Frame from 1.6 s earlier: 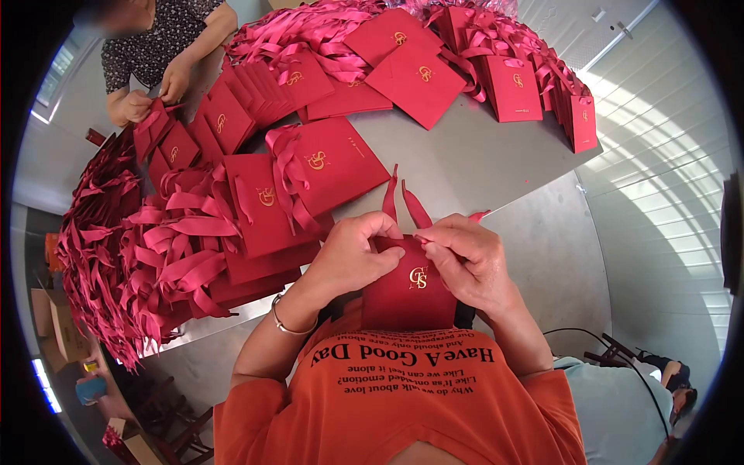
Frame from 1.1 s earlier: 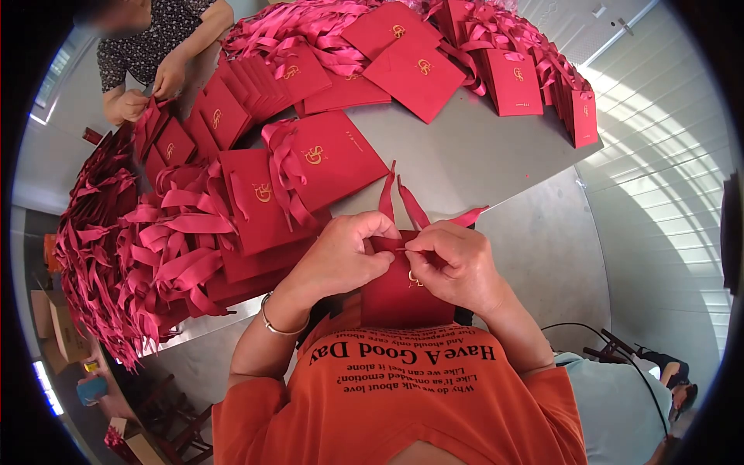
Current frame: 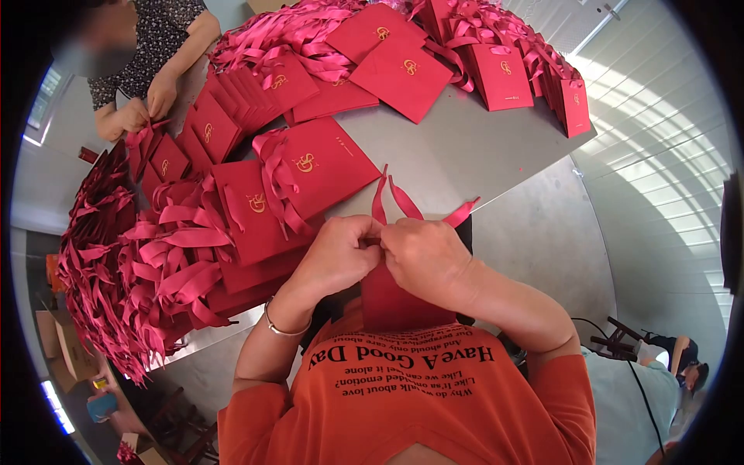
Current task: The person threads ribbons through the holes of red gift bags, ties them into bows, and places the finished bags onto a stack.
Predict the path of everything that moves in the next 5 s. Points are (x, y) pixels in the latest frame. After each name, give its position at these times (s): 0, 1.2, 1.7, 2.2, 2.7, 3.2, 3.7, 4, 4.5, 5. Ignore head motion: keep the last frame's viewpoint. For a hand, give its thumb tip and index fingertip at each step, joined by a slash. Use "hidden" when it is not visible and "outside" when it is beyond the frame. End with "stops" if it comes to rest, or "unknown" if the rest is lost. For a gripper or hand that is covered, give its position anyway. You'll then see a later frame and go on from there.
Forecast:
red gift bag with gold logo: (405, 291) (434, 289) (424, 291) (420, 290) (420, 287) (430, 288) (427, 285) (432, 284) (430, 272) (543, 22)
pink satin ribbon: (456, 217) (437, 279) (433, 265) (425, 251) (424, 262) (434, 271) (431, 249) (430, 248) (434, 235) outside
left hand: (379, 248)/(382, 237) (392, 271)/(402, 251) (387, 268)/(400, 246) (394, 267)/(407, 248) (399, 257)/(409, 252) (399, 265)/(410, 259) (396, 255)/(407, 250) (397, 257)/(398, 238) (393, 242)/(395, 216) (438, 244)/(438, 232)
right hand: (398, 246)/(401, 243) (401, 199)/(397, 178) (425, 220)/(435, 210) (430, 252)/(439, 255) (441, 254)/(458, 244) (401, 251)/(398, 244) (403, 203)/(407, 193) (418, 191)/(429, 192) (453, 261)/(448, 247) (580, 30)/(562, 19)

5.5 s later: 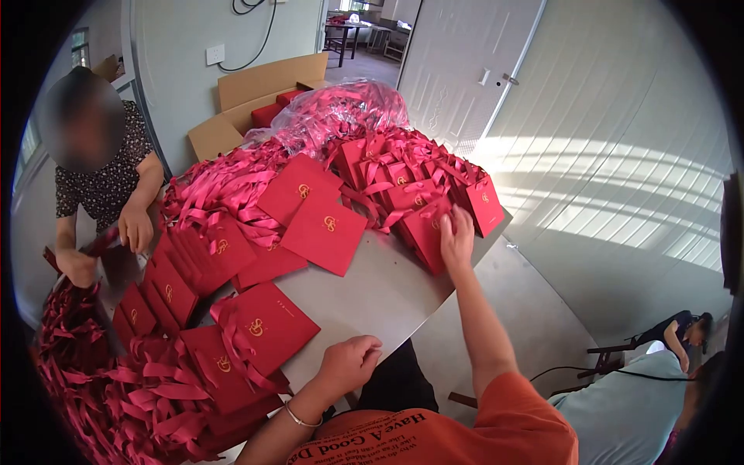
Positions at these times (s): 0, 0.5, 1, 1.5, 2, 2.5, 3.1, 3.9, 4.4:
red gift bag with gold logo: (432, 235) (432, 226) (431, 217) stops
pink satin ribbon: (423, 206) (423, 196) (423, 187) stops
red gift bag with gold logo: (324, 234) (324, 234) (324, 234) (321, 240) (365, 337) (362, 365) (369, 380) (369, 407) (375, 411)
pink satin ribbon: hidden hidden hidden hidden (315, 251) (330, 233) (363, 298) (380, 339) (386, 341)
left hand: (379, 352)/(378, 345) (379, 352)/(378, 345) (377, 351)/(377, 348) (372, 350)/(372, 346) (342, 346)/(343, 331) (343, 342)/(346, 331) (353, 356)/(357, 347) (374, 381)/(377, 365) (379, 385)/(377, 370)

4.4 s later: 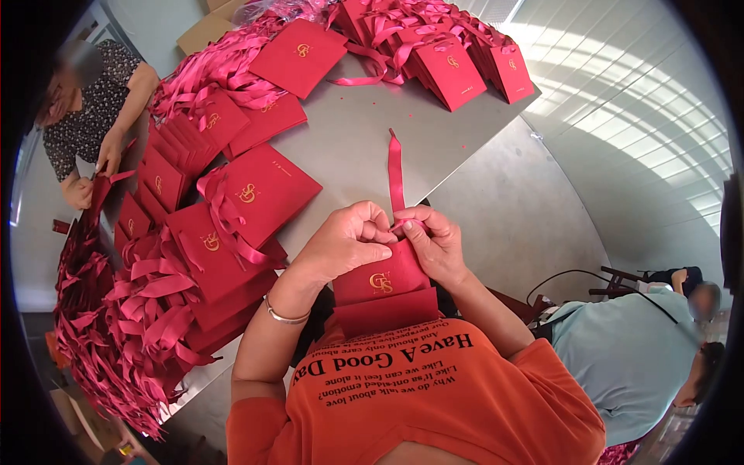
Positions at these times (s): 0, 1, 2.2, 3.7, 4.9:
pink satin ribbon: (396, 192) (418, 211) (418, 251) (403, 232) (442, 196)
left hand: (388, 252)/(386, 233) (383, 245)/(384, 239) (387, 251)/(389, 246) (387, 243)/(382, 233) (366, 237)/(381, 228)
right hand: (405, 224)/(396, 217) (407, 248)/(404, 235) (405, 225)/(399, 220) (440, 208)/(442, 242) (507, 147)/(491, 139)

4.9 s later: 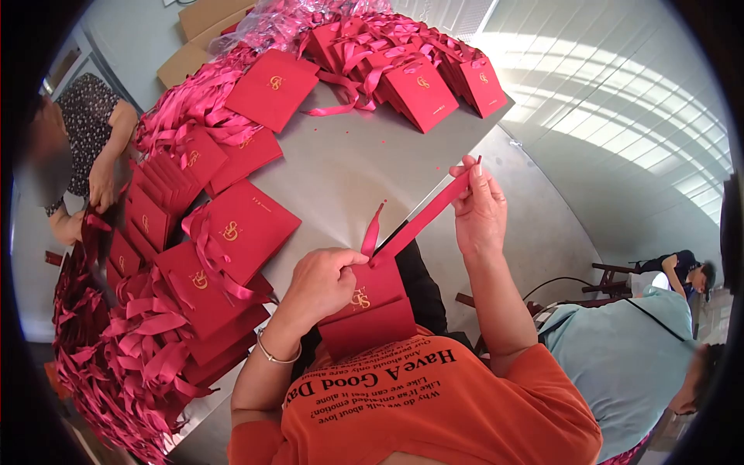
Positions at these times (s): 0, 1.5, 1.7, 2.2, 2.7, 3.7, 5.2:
red gift bag with gold logo: (364, 307) (360, 305) (356, 305) (346, 308) (342, 310) (350, 308) (346, 313)
pink satin ribbon: (416, 223) (368, 239) (365, 239) (357, 242) stops
left hand: (346, 268)/(360, 258) (329, 283)/(328, 269) (334, 283)/(328, 268) (320, 292)/(324, 273) (317, 292)/(317, 271) (321, 294)/(317, 281) (323, 295)/(325, 281)
right hand: (478, 167)/(462, 160) (369, 270)/(368, 262) (367, 270)/(364, 262) (348, 285)/(343, 277) (346, 281)/(342, 282) (356, 277)/(355, 269) (349, 284)/(351, 287)

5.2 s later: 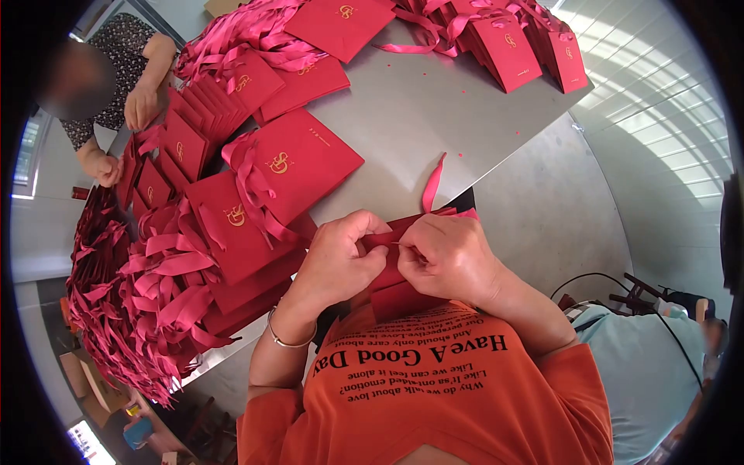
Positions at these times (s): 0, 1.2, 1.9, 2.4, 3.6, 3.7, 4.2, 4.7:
red gift bag with gold logo: (401, 274) (428, 271) (430, 269) (422, 262) (425, 228) (424, 229) (426, 226) (416, 226)
pink satin ribbon: (432, 198) (431, 257) (422, 242) (417, 227) (406, 189) (405, 191) (421, 190) (416, 184)
left hand: (379, 250)/(384, 234) (384, 254)/(380, 243) (396, 263)/(410, 232) (383, 239)/(396, 215) (431, 250)/(425, 243) (428, 249)/(424, 244) (439, 266)/(440, 224) (414, 265)/(425, 220)
right hand: (413, 243)/(417, 247) (400, 226)/(378, 206) (390, 148)/(394, 138) (465, 201)/(471, 218) (417, 200)/(417, 183) (414, 200)/(413, 185) (450, 174)/(447, 161) (451, 164)/(452, 159)

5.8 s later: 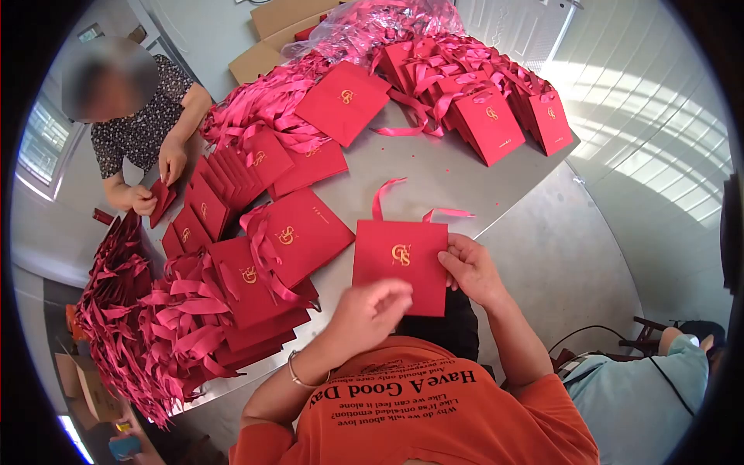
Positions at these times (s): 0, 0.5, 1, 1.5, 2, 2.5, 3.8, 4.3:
red gift bag with gold logo: (400, 267) (391, 288) (387, 291) (394, 311) (396, 327) stops
pink satin ribbon: (405, 207) (387, 234) (374, 237) (402, 241) (415, 254) stops
pink satin ribbon: (402, 131) (402, 131) (367, 149) (426, 249) (420, 276) (418, 282) (414, 295) (414, 296)
left hand: (409, 298)/(409, 282) (394, 273)/(395, 248) (389, 269)/(390, 252) (391, 269)/(389, 251) (394, 292)/(403, 275) (400, 298)/(402, 284) (399, 299)/(405, 288) (403, 287)/(397, 290)
right hand: (442, 252)/(434, 241) (423, 201)/(426, 191) (360, 184)/(362, 183) (427, 256)/(424, 250) (424, 280)/(421, 276) (418, 288)/(419, 282) (424, 299)/(418, 297) (424, 302)/(419, 299)

